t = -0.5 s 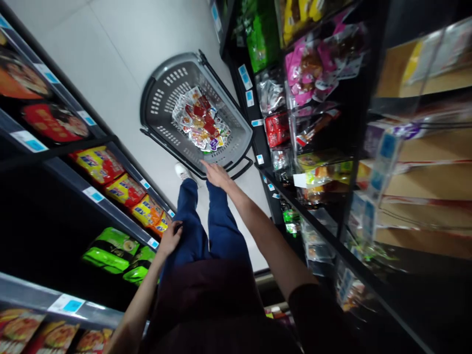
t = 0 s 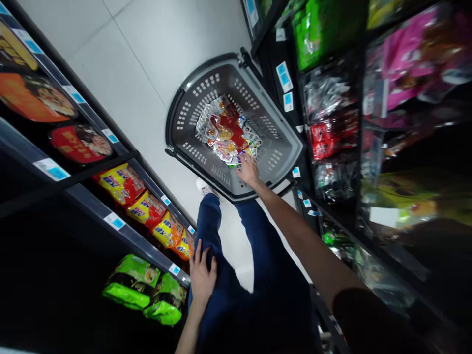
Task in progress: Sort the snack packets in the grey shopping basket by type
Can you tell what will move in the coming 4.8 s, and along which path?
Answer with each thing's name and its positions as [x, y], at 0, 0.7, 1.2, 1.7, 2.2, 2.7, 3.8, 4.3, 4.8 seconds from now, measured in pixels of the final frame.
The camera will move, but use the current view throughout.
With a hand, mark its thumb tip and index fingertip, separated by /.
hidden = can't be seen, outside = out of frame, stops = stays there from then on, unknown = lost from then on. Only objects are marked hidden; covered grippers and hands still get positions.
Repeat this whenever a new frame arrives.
small red and yellow snack packet: [236, 133] [234, 136] [238, 222] outside hidden hidden hidden hidden hidden
left hand: [214, 258]/[213, 247] [212, 254]/[210, 245] [198, 301]/[205, 291] outside unknown
right hand: [238, 170]/[238, 157] [239, 157]/[235, 150] [242, 221]/[248, 217] outside unknown

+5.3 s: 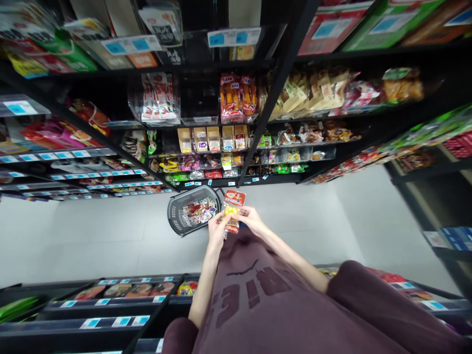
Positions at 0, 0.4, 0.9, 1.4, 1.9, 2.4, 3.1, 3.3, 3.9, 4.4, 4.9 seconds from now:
small red and yellow snack packet: [232, 209] [230, 209] [225, 209] [224, 212] [222, 216] [223, 220] [226, 218] [228, 220] [229, 221] [236, 212] [238, 213]
left hand: [231, 215]/[229, 213] [228, 214]/[227, 213] [222, 215]/[222, 213] [223, 215]/[223, 214] [220, 212]/[220, 215] [220, 215]/[220, 217] [221, 215]/[221, 214] [224, 217]/[222, 216] [224, 218]/[221, 216] [232, 224]/[229, 218] [230, 224]/[232, 221]
right hand: [232, 216]/[229, 209] [228, 216]/[226, 207] [224, 214]/[222, 209] [225, 211]/[223, 210] [222, 215]/[222, 216] [221, 219]/[223, 221] [227, 218]/[225, 216] [227, 220]/[226, 215] [228, 220]/[228, 213] [241, 205]/[237, 206] [242, 205]/[237, 205]

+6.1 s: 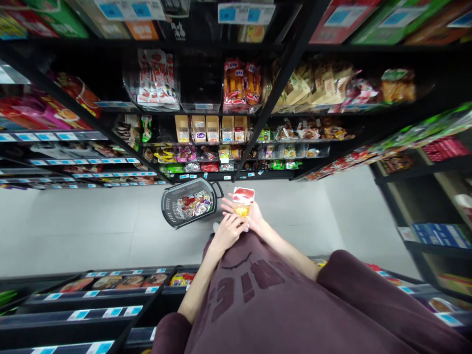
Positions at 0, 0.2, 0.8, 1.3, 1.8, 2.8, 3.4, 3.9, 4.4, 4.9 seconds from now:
small red and yellow snack packet: [243, 204] [243, 204] [242, 204] [241, 204] [235, 206] [217, 203] [235, 184] [239, 160] [240, 155] [240, 155]
left hand: [242, 225]/[250, 222] [242, 226]/[250, 222] [241, 225]/[248, 224] [239, 224]/[248, 221] [231, 215]/[226, 210] [217, 210]/[219, 210] [224, 204]/[225, 205] [227, 221]/[230, 223] [230, 229]/[233, 230] [233, 236]/[231, 239]
right hand: [243, 196]/[228, 196] [243, 196]/[228, 196] [242, 196]/[228, 196] [241, 197]/[233, 196] [239, 197]/[236, 196] [223, 210]/[221, 206] [232, 179]/[233, 181] [227, 156]/[229, 156] [227, 167]/[225, 168] [223, 206]/[225, 207]

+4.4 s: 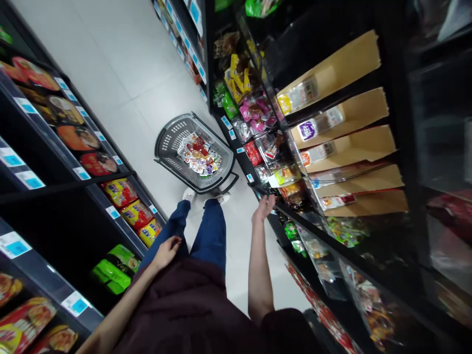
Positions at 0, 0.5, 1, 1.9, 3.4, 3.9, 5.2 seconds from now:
small red and yellow snack packet: hidden hidden [193, 149] [193, 149] [191, 152] [198, 160] hidden
clear snack pouch with red top: hidden hidden [197, 142] [197, 142] [195, 152] [205, 160] hidden
left hand: [178, 243]/[180, 242] [177, 237]/[175, 231] [183, 232]/[179, 219] [178, 210]/[176, 209] [188, 208]/[187, 208] [183, 222]/[184, 218] unknown
right hand: [261, 189]/[260, 184] [207, 203]/[207, 205] [204, 168]/[204, 167] [193, 161]/[194, 160] [189, 159]/[190, 158] [200, 176]/[201, 170] unknown

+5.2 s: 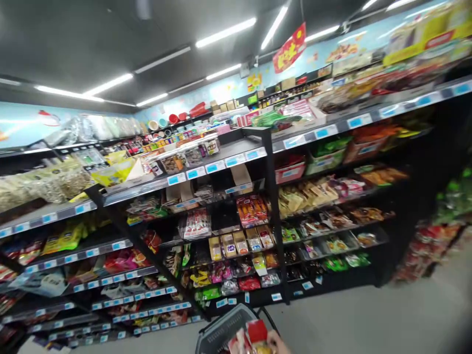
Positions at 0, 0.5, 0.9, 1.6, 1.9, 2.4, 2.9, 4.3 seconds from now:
small red and yellow snack packet: hidden hidden hidden [283, 318] [257, 307] [257, 310] [263, 300] [271, 304]
clear snack pouch with red top: hidden hidden outside outside outside outside [271, 346] [275, 348]

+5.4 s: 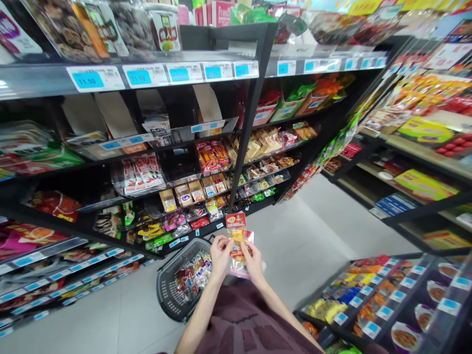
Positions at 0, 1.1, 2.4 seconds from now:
small red and yellow snack packet: [237, 236] [232, 237] [224, 231]
left hand: [234, 241]/[227, 239] [229, 238]/[230, 242] [217, 232]/[213, 230]

